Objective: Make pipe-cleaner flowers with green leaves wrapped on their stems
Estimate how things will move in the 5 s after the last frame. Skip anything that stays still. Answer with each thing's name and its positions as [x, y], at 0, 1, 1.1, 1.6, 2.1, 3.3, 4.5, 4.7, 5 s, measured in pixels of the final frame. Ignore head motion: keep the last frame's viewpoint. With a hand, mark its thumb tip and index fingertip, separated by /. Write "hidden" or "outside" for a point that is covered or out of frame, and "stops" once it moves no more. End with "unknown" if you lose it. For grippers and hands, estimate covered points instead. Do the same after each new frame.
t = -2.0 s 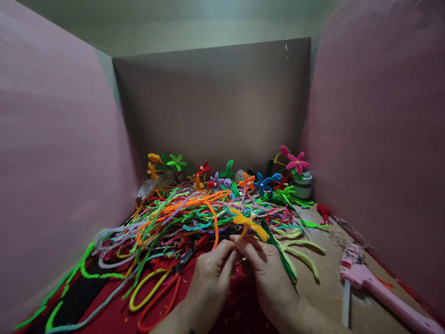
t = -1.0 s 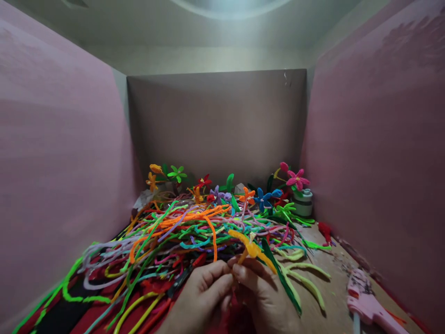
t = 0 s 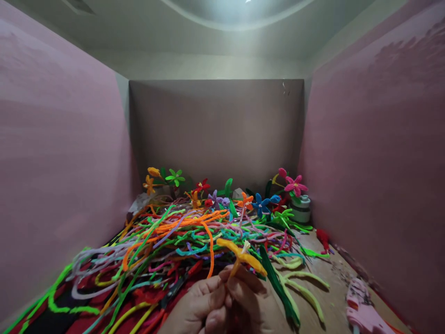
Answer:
left hand: [231, 279]/[235, 301] [232, 284]/[224, 309] [231, 283]/[226, 305] [232, 285]/[234, 306] [225, 288]/[229, 300] [226, 296]/[232, 305] [230, 284]/[230, 304] [228, 289]/[228, 301] [231, 294]/[234, 293]
right hand: [232, 282]/[220, 277] [230, 285]/[220, 283] [230, 284]/[219, 280] [232, 285]/[229, 275] [228, 289]/[224, 271] [231, 289]/[230, 272] [231, 286]/[223, 275] [230, 289]/[226, 289] [234, 286]/[232, 275]

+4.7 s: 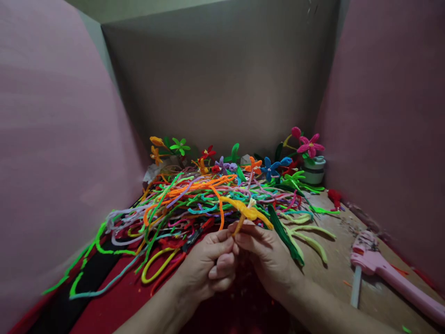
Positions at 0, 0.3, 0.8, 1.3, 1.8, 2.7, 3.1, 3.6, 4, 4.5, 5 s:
right hand: [237, 238]/[234, 238] [241, 236]/[239, 228] [235, 236]/[229, 227] [239, 239]/[234, 226] [237, 238]/[233, 227] [238, 238]/[235, 228] [238, 236]/[232, 226] [240, 234]/[234, 228] [237, 239]/[234, 231] [239, 236]/[235, 230] [239, 236]/[237, 229]

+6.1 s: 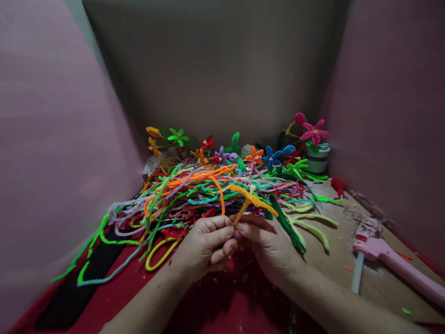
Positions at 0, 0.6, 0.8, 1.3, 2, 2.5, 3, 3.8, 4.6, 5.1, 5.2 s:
yellow-orange pipe-cleaner flower: [251, 199] [259, 201] [258, 201] [252, 197] [256, 200] [259, 198] [261, 193] [261, 196] [258, 189] [260, 198] [256, 193]
left hand: [237, 228]/[237, 236] [235, 230]/[239, 226] [234, 231]/[242, 226] [236, 225]/[237, 232] [242, 230]/[244, 237] [238, 229]/[240, 235] [237, 227]/[239, 238] [243, 235]/[242, 237] [236, 232]/[239, 245] [239, 229]/[237, 239] [239, 229]/[237, 240]
right hand: [238, 228]/[235, 219] [242, 221]/[240, 216] [239, 223]/[236, 216] [238, 225]/[235, 217] [242, 225]/[236, 218] [242, 219]/[237, 212] [241, 220]/[235, 213] [242, 217]/[235, 213] [241, 223]/[236, 214] stops

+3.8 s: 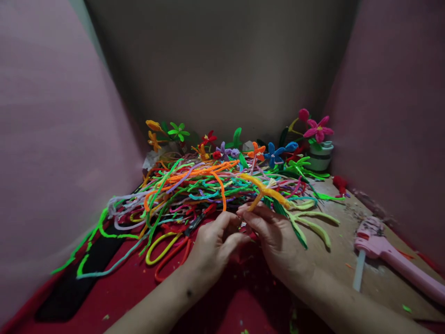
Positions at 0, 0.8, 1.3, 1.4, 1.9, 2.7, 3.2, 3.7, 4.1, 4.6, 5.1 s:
left hand: [245, 231]/[244, 233] [238, 228]/[241, 241] [241, 225]/[239, 235] [241, 224]/[239, 235] [242, 231]/[244, 249] [241, 226]/[239, 238] [246, 230]/[241, 234] [239, 222]/[236, 233] [241, 226]/[243, 242] [239, 224]/[239, 234] [242, 230]/[248, 246]
right hand: [245, 213]/[238, 208] [244, 219]/[238, 209] stops

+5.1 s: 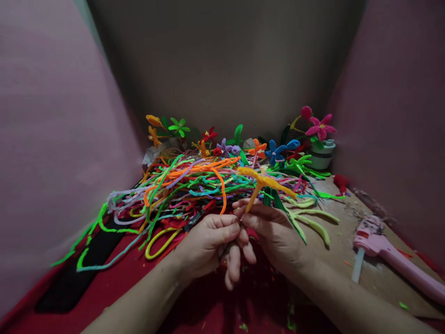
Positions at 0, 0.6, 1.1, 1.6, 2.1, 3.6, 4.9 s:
left hand: [242, 225]/[248, 242] [239, 219]/[240, 229] [245, 225]/[244, 225] [237, 225]/[243, 240] [241, 223]/[244, 236] [245, 228]/[240, 234] [235, 228]/[245, 239]
right hand: [244, 217]/[239, 211] [245, 211]/[235, 202] [243, 213]/[235, 211] [240, 216]/[232, 209] [243, 217]/[235, 208] [245, 209]/[239, 207] [251, 211]/[237, 208]

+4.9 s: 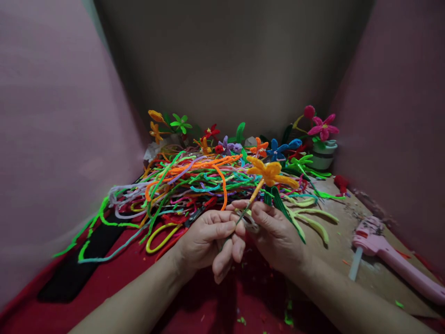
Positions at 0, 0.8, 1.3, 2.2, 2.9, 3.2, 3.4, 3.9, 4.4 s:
yellow-orange pipe-cleaner flower: [269, 173] [271, 174] [274, 179] [269, 176] [273, 176] [320, 149] [397, 118] [369, 142] [344, 150]
dark green pipe-cleaner leaf: [268, 197] [268, 197] [268, 197] [268, 197] [268, 197] [268, 197] [268, 197] [280, 207] [285, 198]
small roll of clear tape: [251, 222] [248, 225] [251, 223] [246, 225] [249, 226] [283, 208] [321, 177] hidden hidden
left hand: [236, 224]/[245, 234] [233, 224]/[239, 232] [234, 217]/[243, 230] [238, 218]/[244, 233] [236, 214]/[240, 230] [238, 211]/[242, 221] [256, 222]/[254, 224] [274, 221]/[265, 223] [265, 213]/[260, 220]
right hand: [253, 207]/[239, 204] [249, 211]/[238, 205] [247, 207]/[239, 205] [244, 213]/[234, 206] [244, 211]/[240, 209] [277, 191]/[273, 188] [324, 158]/[319, 156] [314, 171]/[307, 172] [301, 182]/[296, 186]

